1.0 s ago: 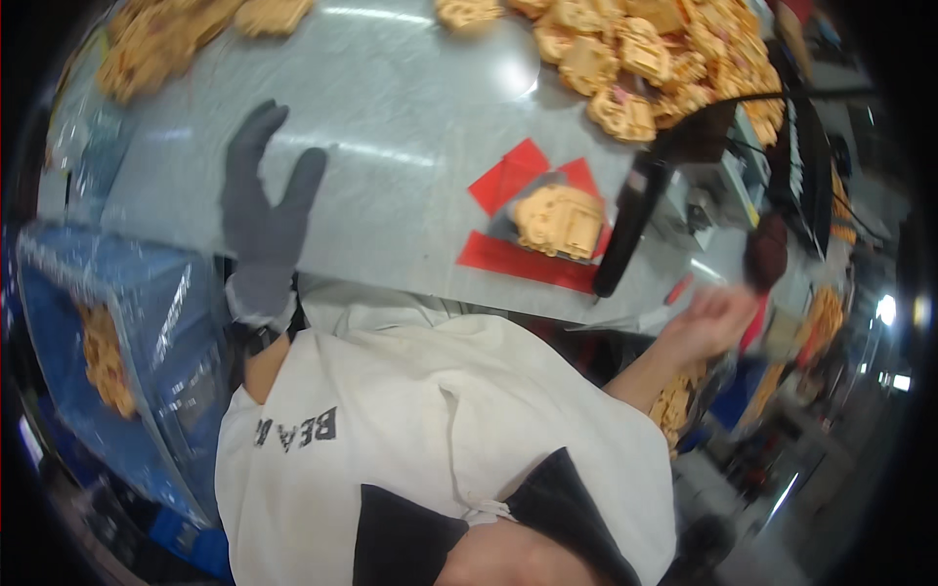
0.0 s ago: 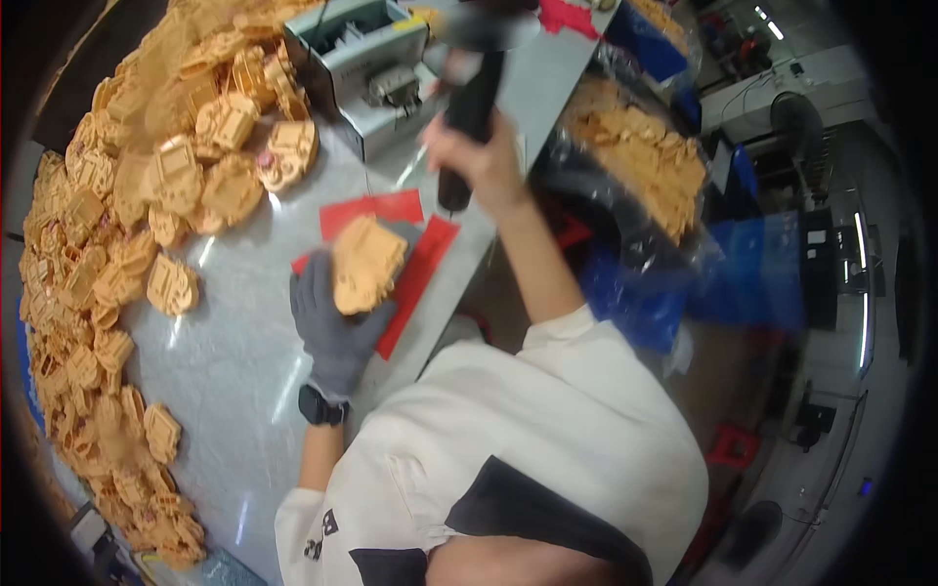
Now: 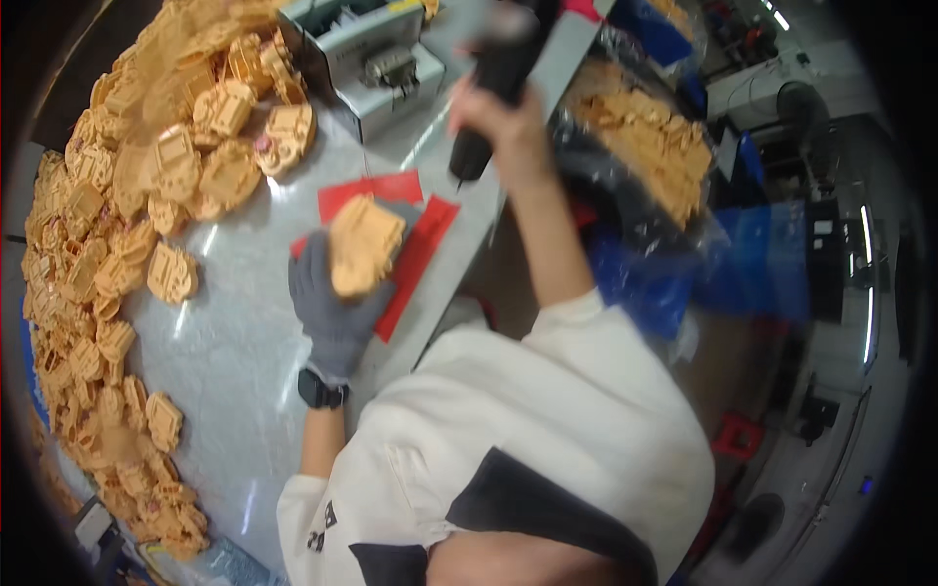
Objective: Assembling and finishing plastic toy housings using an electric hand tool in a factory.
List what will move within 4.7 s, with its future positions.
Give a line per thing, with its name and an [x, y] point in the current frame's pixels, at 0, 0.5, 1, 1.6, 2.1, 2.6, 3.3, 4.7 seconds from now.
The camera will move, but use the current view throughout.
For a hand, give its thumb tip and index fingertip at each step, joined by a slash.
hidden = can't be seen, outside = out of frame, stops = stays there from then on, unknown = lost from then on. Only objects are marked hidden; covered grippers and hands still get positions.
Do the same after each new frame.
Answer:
black electric screwdriver: [500, 81] [596, 135] [618, 134] [654, 137] [609, 116] [605, 117] [612, 101] [433, 177]
left hand: [388, 285]/[327, 237] [388, 289]/[326, 240] [515, 227]/[498, 185] [506, 199]/[500, 164] [496, 195]/[483, 188] [499, 193]/[486, 190] [505, 254]/[503, 219] [396, 291]/[331, 240]
right hand: [455, 104]/[459, 73] [561, 133]/[576, 111] [584, 129]/[596, 101] [632, 119]/[651, 97] [578, 106]/[595, 88] [572, 104]/[591, 84] [584, 79]/[602, 38] [398, 221]/[390, 152]

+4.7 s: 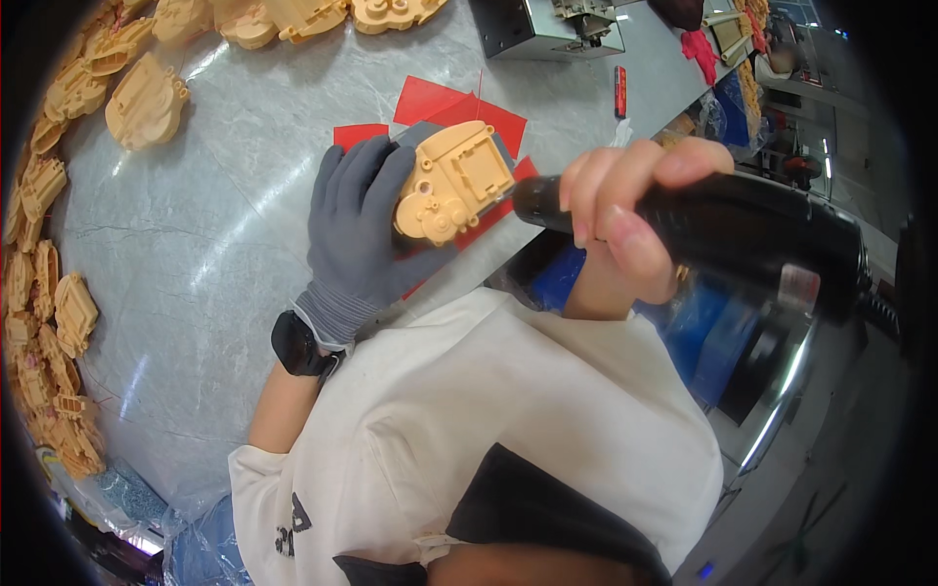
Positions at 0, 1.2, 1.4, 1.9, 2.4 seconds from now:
black electric screwdriver: [701, 230] [745, 110] [691, 301] [625, 311] [584, 360]
left hand: [443, 244]/[409, 148] [452, 244]/[418, 145] [443, 245]/[412, 144] [437, 243]/[418, 159] [455, 222]/[430, 132]
right hand: [606, 225]/[677, 159] [712, 81]/[746, 47] [625, 311]/[724, 262] [527, 320]/[590, 275] [503, 329]/[573, 295]

